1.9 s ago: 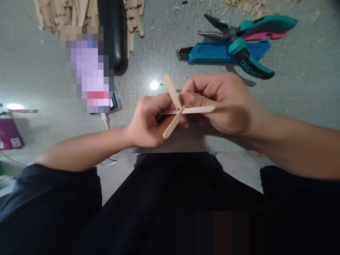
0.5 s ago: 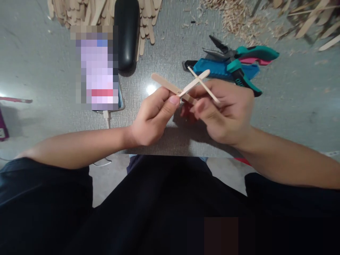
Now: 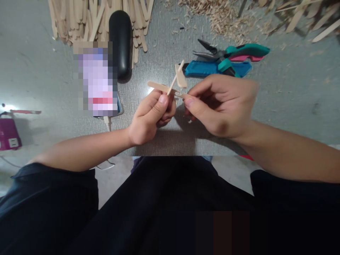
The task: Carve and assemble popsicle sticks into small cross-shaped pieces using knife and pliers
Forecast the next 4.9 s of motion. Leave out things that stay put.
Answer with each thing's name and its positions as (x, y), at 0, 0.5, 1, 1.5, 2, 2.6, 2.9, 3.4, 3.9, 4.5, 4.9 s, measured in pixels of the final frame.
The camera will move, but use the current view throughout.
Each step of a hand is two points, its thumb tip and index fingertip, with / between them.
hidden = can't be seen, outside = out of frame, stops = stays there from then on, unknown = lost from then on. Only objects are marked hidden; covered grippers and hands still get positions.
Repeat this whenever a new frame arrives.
blue utility knife: (214, 69) (214, 69) (214, 69) (214, 69) (214, 69) (212, 57) (199, 65) (200, 69) (192, 87) stops
teal-handled pliers: (229, 55) (229, 55) (229, 55) (229, 55) (227, 55) (238, 32) stops
notched popsicle stick: (170, 91) (210, 65) (195, 96) (179, 88) (164, 79) (160, 79) (160, 79) (159, 77) (171, 89) (169, 89) (168, 87)
crossed pair of popsicle sticks: (177, 76) (177, 80) (180, 121) stops
left hand: (177, 90)/(161, 113) (168, 92)/(158, 109) (173, 113)/(174, 111) (175, 98)/(166, 113) (160, 85)/(162, 104) (159, 88)/(162, 103) (159, 87)/(161, 103) (159, 82)/(160, 95) (171, 89)/(165, 106) (169, 90)/(161, 108) (169, 89)/(159, 107)
right hand: (172, 102)/(186, 110) (223, 63)/(223, 80) (212, 79)/(203, 88) (210, 60)/(216, 47) (221, 76)/(222, 58) (207, 64)/(213, 55) (195, 79)/(193, 62) (196, 93)/(186, 80) (183, 109)/(181, 97) (181, 108)/(178, 95) (181, 110)/(178, 95)

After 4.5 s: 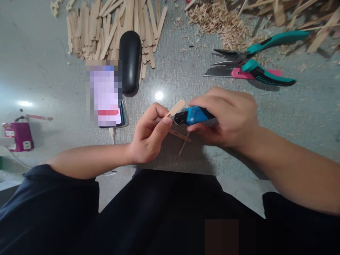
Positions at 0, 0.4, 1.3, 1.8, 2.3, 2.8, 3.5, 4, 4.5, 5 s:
blue utility knife: (195, 115) (196, 116) (201, 124) (203, 127) (205, 128) (206, 130) (206, 129) (207, 131) stops
notched popsicle stick: (173, 112) (173, 110) (178, 119) (180, 123) (180, 124) (180, 126) (180, 125) (182, 129) stops
left hand: (173, 115)/(164, 128) (174, 115)/(163, 126) (176, 129)/(167, 135) (176, 132)/(169, 137) (175, 133)/(171, 139) (175, 138)/(171, 142) (172, 137)/(172, 140) (174, 141)/(173, 142) stops
right hand: (185, 130)/(184, 112) (185, 133)/(184, 112) (190, 143)/(180, 121) (194, 148)/(181, 123) (194, 150)/(181, 122) (194, 151)/(180, 123) (193, 149)/(183, 123) (194, 153)/(181, 127) (196, 154)/(183, 129) (196, 150)/(186, 125)

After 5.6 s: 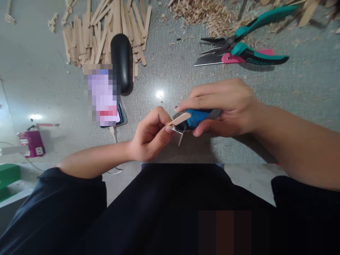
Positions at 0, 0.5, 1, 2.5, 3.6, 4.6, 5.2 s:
blue utility knife: (197, 118) (197, 117) (198, 117) (196, 115) (203, 109) (193, 101) (191, 112)
notched popsicle stick: (176, 121) (175, 120) (176, 121) (175, 120) (171, 116) (158, 92) (162, 93)
left hand: (170, 131)/(169, 134) (170, 133)/(168, 133) (172, 137)/(167, 133) (171, 135)/(167, 133) (167, 126)/(166, 133) (158, 90)/(155, 106) (165, 96)/(161, 107)
right hand: (191, 140)/(178, 118) (192, 138)/(180, 116) (192, 138)/(180, 118) (192, 138)/(182, 118) (195, 128)/(186, 114) (179, 113)/(178, 107) (179, 118)/(163, 101)

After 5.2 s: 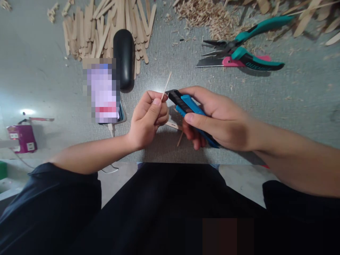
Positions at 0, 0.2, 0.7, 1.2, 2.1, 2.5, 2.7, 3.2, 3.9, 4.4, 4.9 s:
blue utility knife: (191, 111) (192, 111) (187, 114) (183, 115) (181, 116) (206, 83) (204, 81) (194, 86) (192, 83) stops
notched popsicle stick: (164, 91) (165, 91) (167, 98) (168, 99) (169, 104) (164, 92) (164, 91) (163, 92) (151, 88) (169, 94) (178, 104)
crossed pair of popsicle sticks: (177, 128) (177, 128) (177, 128) (177, 128) (177, 128) (177, 128) (177, 128) (177, 128) (179, 109) (198, 79) (215, 88)
left hand: (167, 94)/(162, 105) (168, 92)/(161, 106) (166, 99)/(160, 110) (161, 103)/(160, 109) (160, 103)/(164, 112) (158, 101)/(160, 104) (159, 101)/(161, 104) (154, 98)/(158, 98) (148, 96)/(148, 96) (165, 100)/(160, 102) (170, 106)/(157, 110)
right hand: (180, 117)/(164, 100) (179, 117)/(164, 99) (182, 120)/(163, 101) (185, 122)/(169, 105) (186, 125)/(167, 111) (198, 96)/(190, 75) (196, 91)/(192, 73) (189, 103)/(186, 94) (188, 107)/(187, 115) (195, 95)/(204, 94) (203, 101)/(207, 99)

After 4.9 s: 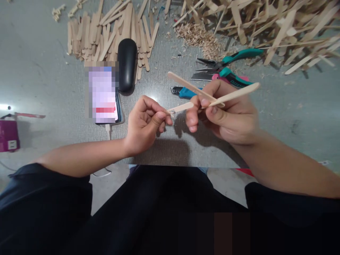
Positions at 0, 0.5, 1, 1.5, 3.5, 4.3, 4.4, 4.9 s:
notched popsicle stick: (177, 109) (176, 107) (172, 105) (169, 111) (181, 125) (177, 117) stops
crossed pair of popsicle sticks: (210, 98) (207, 96) (208, 98) (191, 107) (190, 117) (185, 116) (182, 118) (181, 119)
left hand: (170, 110)/(157, 114) (169, 109)/(160, 112) (167, 108)/(162, 110) (167, 112)/(165, 115) (157, 123)/(163, 103) (183, 118)/(170, 131) stops
right hand: (199, 108)/(202, 107) (200, 110)/(202, 113) (203, 117)/(204, 117) (184, 121)/(195, 123) (190, 112)/(181, 125) (183, 113)/(181, 123) (180, 115)/(180, 125) (182, 119)/(171, 124)

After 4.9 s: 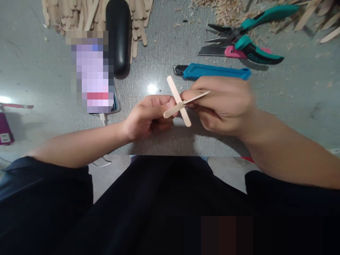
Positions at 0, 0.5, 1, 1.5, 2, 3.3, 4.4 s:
notched popsicle stick: (179, 101) (168, 87) (169, 87) (170, 86) (170, 87) (172, 90) (187, 97)
crossed pair of popsicle sticks: (184, 103) (181, 87) (182, 88) (180, 85) (180, 85) (179, 89) (184, 105)
left hand: (188, 105)/(169, 119) (183, 90)/(172, 108) (174, 90)/(173, 107) (172, 91)/(169, 104) (171, 91)/(168, 101) (174, 94)/(169, 107) (178, 98)/(172, 108)
right hand: (186, 104)/(173, 111) (182, 99)/(177, 106) (180, 95)/(173, 106) (175, 96)/(175, 102) (175, 93)/(179, 95) (166, 110)/(169, 106) (182, 123)/(190, 116)

